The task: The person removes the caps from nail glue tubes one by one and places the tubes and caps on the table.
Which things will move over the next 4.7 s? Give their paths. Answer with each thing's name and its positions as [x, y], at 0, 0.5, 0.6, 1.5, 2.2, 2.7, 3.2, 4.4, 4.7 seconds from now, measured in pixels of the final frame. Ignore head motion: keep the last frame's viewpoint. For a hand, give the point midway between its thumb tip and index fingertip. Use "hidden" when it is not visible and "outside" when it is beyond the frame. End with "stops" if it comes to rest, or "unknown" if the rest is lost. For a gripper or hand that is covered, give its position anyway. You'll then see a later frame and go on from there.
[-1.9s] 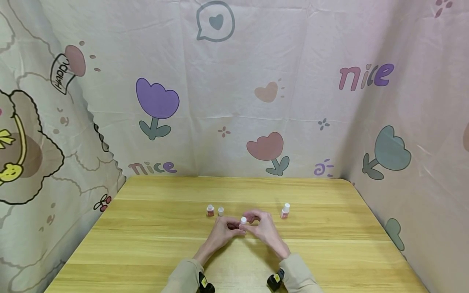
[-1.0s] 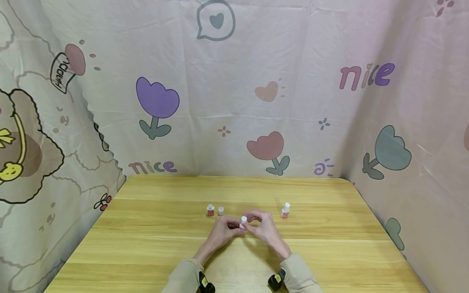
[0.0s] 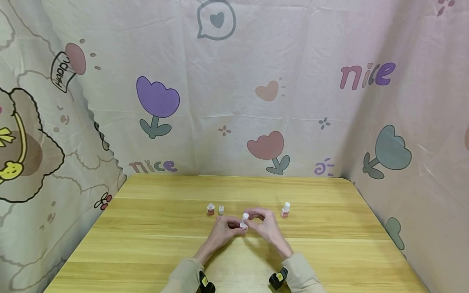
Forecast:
white nail glue brush cap: [245, 216] [247, 216] [247, 215] [252, 212] [256, 210] stops
right hand: [241, 219] [241, 218] [241, 218] [247, 215] [252, 212] [255, 211] [254, 211] stops

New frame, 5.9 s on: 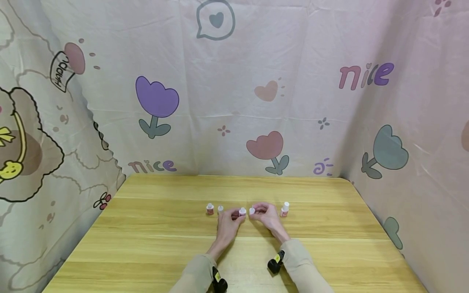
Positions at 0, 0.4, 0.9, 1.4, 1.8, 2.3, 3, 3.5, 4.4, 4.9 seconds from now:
left hand: [240, 216] [240, 213] [240, 212] [240, 211] [240, 211] [237, 212] [235, 213] [238, 217] [257, 221] [266, 220]
right hand: [247, 215] [248, 214] [248, 213] [247, 213] [247, 213] [248, 213] [253, 214] [264, 214] [287, 214] [295, 214]

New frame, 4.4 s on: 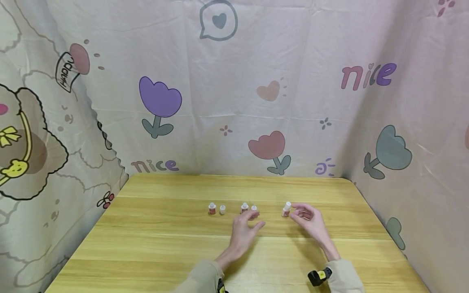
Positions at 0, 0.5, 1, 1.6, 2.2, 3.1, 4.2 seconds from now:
small pink-labeled nail glue bottle: [286, 212] [286, 212] [286, 212] [286, 212] [286, 211] [286, 212] [274, 224]
white nail glue brush cap: [288, 205] [288, 205] [288, 205] [288, 205] [288, 205] [288, 206] [276, 217]
left hand: [259, 221] [268, 220] [274, 216] [278, 213] [283, 213] [285, 213] [273, 226]
right hand: [289, 214] [297, 214] [300, 215] [301, 215] [302, 216] [303, 216] [291, 218]

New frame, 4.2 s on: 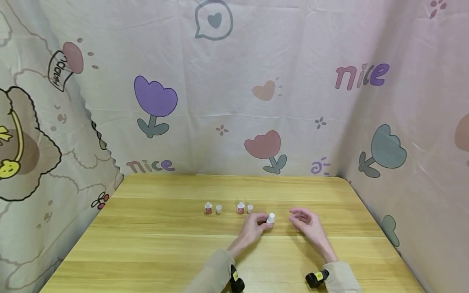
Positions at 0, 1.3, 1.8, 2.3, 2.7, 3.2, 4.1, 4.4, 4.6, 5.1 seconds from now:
small pink-labeled nail glue bottle: [270, 223] [250, 228] [248, 227] [248, 228] [247, 228] [246, 228] stops
white nail glue brush cap: [272, 216] [251, 221] [249, 221] [248, 221] [248, 221] [248, 220] stops
left hand: [270, 225] [249, 232] [247, 232] [246, 232] [245, 233] stops
right hand: [287, 217] [255, 223] [246, 225] [243, 225] [242, 225] [242, 225] [240, 226] stops

